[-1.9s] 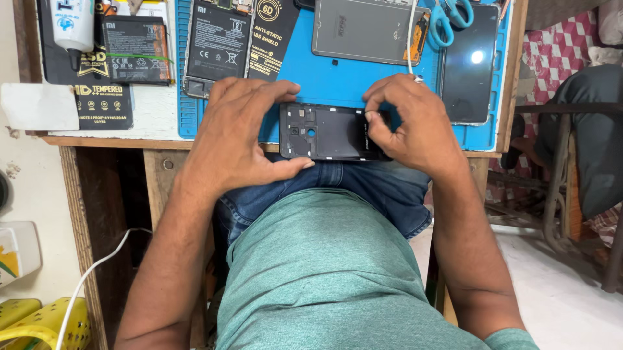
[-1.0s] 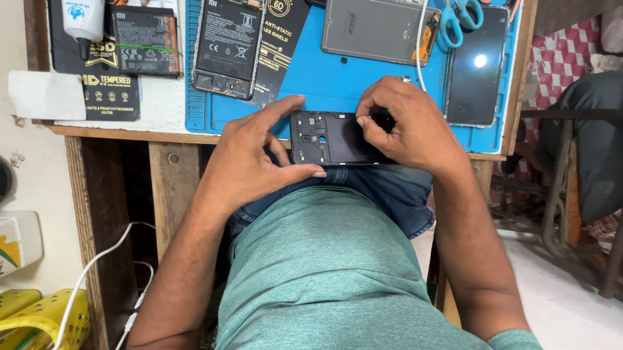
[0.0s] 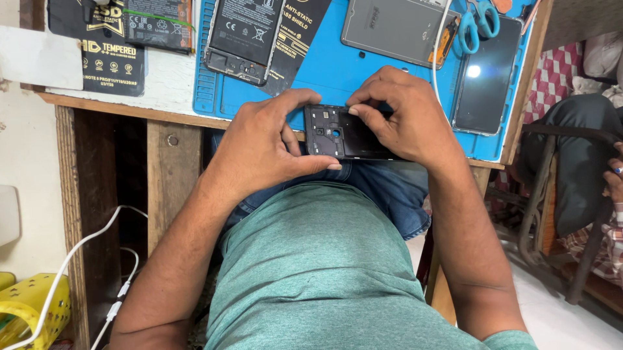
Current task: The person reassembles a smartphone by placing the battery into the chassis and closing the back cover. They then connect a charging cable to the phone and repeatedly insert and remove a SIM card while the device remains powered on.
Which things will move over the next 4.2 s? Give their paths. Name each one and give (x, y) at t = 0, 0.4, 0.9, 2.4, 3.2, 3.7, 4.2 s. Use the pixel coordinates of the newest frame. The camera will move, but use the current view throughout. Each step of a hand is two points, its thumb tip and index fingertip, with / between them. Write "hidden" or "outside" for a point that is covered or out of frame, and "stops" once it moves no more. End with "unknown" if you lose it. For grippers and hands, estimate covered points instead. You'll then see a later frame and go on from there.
black phone back cover: (351, 136) (351, 136) (351, 137) (351, 136) (335, 135) (352, 137) (361, 137)
black smartphone with battery: (244, 29) (244, 29) (244, 29) (244, 29) outside outside (411, 74)
left hand: (336, 170)/(316, 101) (335, 171)/(315, 102) (335, 172)/(318, 101) (329, 170)/(311, 109) (332, 168)/(312, 111) (331, 168)/(312, 115) (330, 168)/(303, 97)
right hand: (354, 110)/(354, 102) (352, 114)/(354, 104) (352, 114)/(354, 105) (217, 29)/outside (255, 35)/outside (268, 13)/outside (425, 92)/(442, 68)

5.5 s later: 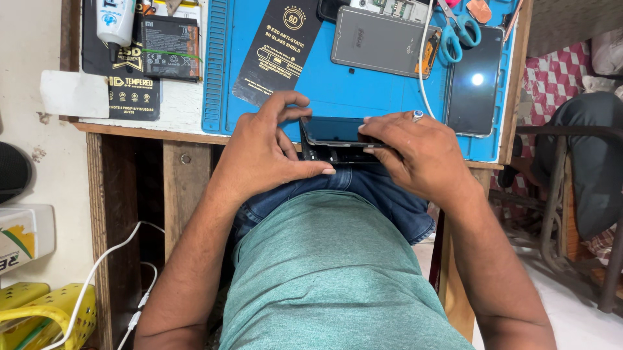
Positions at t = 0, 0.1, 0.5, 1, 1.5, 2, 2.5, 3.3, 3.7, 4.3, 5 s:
black smartphone with battery: (349, 131) (349, 133) (353, 140) (351, 143) (348, 145) (351, 147) (358, 147) (358, 121) stops
left hand: (330, 173)/(301, 103) (330, 173)/(304, 106) (330, 174)/(310, 122) (325, 179)/(313, 117) (322, 139)/(311, 118) (339, 138)/(339, 115) (342, 143)/(342, 131) (346, 122)/(352, 111) (343, 123)/(348, 113) (340, 123)/(345, 112) (340, 124)/(343, 112)
right hand: (370, 150)/(365, 129) (367, 157)/(363, 129) (371, 169)/(360, 125) (369, 181)/(354, 124) (364, 181)/(354, 129) (356, 175)/(365, 138) (363, 167)/(390, 127) (377, 123)/(372, 119) (371, 121)/(367, 119) (368, 122)/(369, 118) (366, 122)/(373, 116)

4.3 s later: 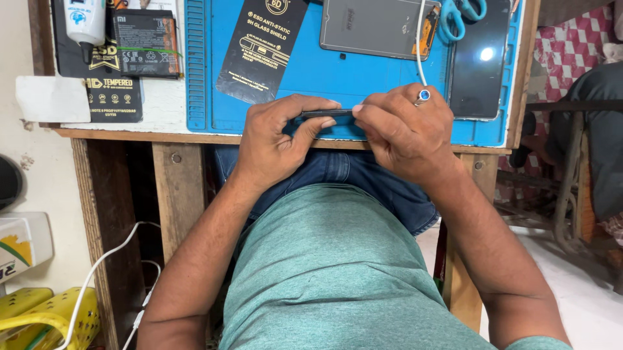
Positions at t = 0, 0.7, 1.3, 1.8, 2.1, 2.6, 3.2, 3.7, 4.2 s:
black smartphone with battery: (341, 114) (343, 113) (339, 114) (360, 114) (365, 112) (363, 111) (345, 115) stops
right hand: (359, 114)/(358, 111) (357, 114)/(362, 109) (362, 115)/(354, 114) (414, 119)/(418, 96) (421, 112)/(423, 99) (412, 118)/(422, 97) (366, 117)/(362, 118) (365, 114)/(359, 115) (364, 113)/(357, 115)

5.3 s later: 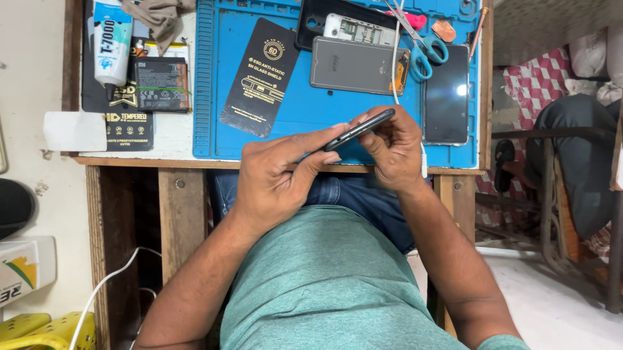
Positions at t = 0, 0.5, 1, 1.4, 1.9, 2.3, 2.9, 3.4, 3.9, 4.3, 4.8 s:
black smartphone with battery: (350, 134) (372, 139) (379, 146) (387, 125) (349, 137) (337, 144) (338, 143) (317, 147) (311, 146) (314, 148) (350, 138)
left hand: (330, 151)/(340, 125) (346, 153)/(355, 131) (357, 165)/(363, 141) (346, 146)/(350, 125) (314, 154)/(316, 138) (320, 155)/(321, 143) (320, 153)/(322, 144) (284, 159)/(292, 144) (282, 152)/(289, 144) (291, 151)/(298, 140) (327, 157)/(329, 139)
right hand: (364, 140)/(367, 121) (398, 136)/(410, 112) (404, 138)/(413, 130) (453, 116)/(448, 105) (383, 135)/(379, 118) (364, 144)/(363, 136) (359, 149)/(357, 144) (346, 147)/(351, 140) (335, 149)/(336, 146) (337, 147)/(335, 135) (380, 137)/(382, 119)

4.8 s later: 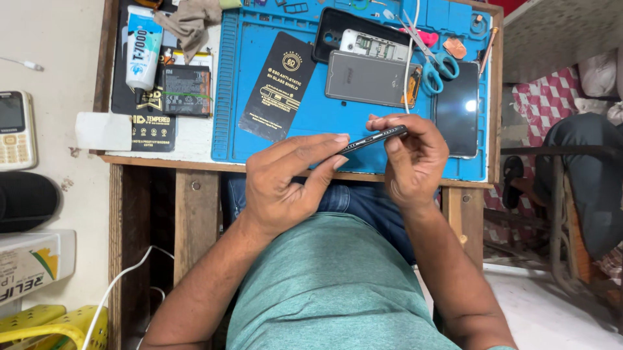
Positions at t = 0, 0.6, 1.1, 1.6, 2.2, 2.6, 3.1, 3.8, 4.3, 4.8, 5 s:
black smartphone with battery: (362, 143) (381, 144) (315, 131) (312, 146) (327, 156) (333, 163) (330, 162) (329, 163) (307, 137) (245, 112) (260, 117)
white charging cable: (406, 78) (406, 78) (406, 78) (406, 78) (406, 78) (406, 78) (406, 78) (406, 78) (406, 78) (400, 112) (403, 99)
left hand: (340, 160)/(343, 142) (368, 156)/(373, 140) (270, 135)/(261, 116) (274, 152)/(271, 140) (290, 162)/(288, 148) (298, 166)/(298, 152) (332, 167)/(332, 149) (332, 164)/(341, 148) (310, 156)/(304, 142) (250, 117)/(252, 96) (256, 122)/(267, 94)
right hand: (391, 143)/(393, 126) (396, 145)/(397, 137) (359, 148)/(361, 130) (357, 148)/(364, 131) (365, 166)/(376, 147) (354, 173)/(367, 157) (356, 170)/(364, 164) (347, 167)/(355, 159) (426, 151)/(434, 135) (426, 176)/(429, 164) (428, 165)/(431, 158)

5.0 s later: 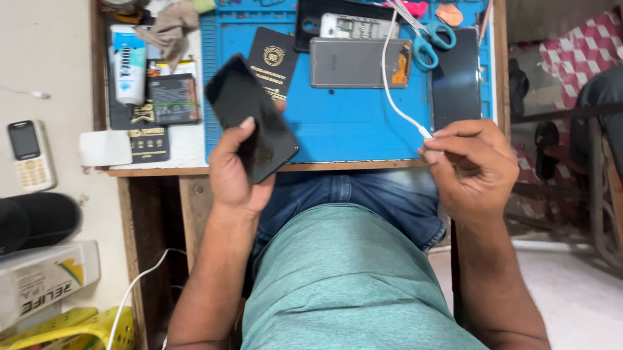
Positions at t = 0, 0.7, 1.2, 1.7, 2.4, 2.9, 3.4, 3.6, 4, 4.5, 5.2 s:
black smartphone with battery: (251, 119) (278, 109) (270, 106) (263, 102) (266, 110) (263, 107) (267, 112) (266, 112) (258, 112) (258, 128) (256, 146)
white charging cable: (386, 83) (378, 80) (381, 79) (388, 80) (391, 94) (401, 97) (406, 89) (403, 89) (403, 91) (393, 97) (363, 99)
left hand: (246, 124)/(256, 95) (271, 115)/(282, 84) (285, 121)/(275, 82) (300, 132)/(287, 107) (288, 125)/(289, 115) (259, 114)/(270, 98) (268, 118)/(281, 106) (273, 121)/(279, 110) (290, 133)/(288, 129) (296, 154)/(294, 150) (295, 173)/(295, 169)
right hand: (427, 149)/(428, 141) (325, 138)/(336, 124) (328, 136)/(335, 124) (337, 141)/(348, 125) (333, 152)/(345, 143) (331, 159)/(342, 145) (326, 150)/(329, 148) (326, 153)/(324, 148) (332, 156)/(331, 152) (326, 172)/(324, 169) (319, 185)/(318, 183)

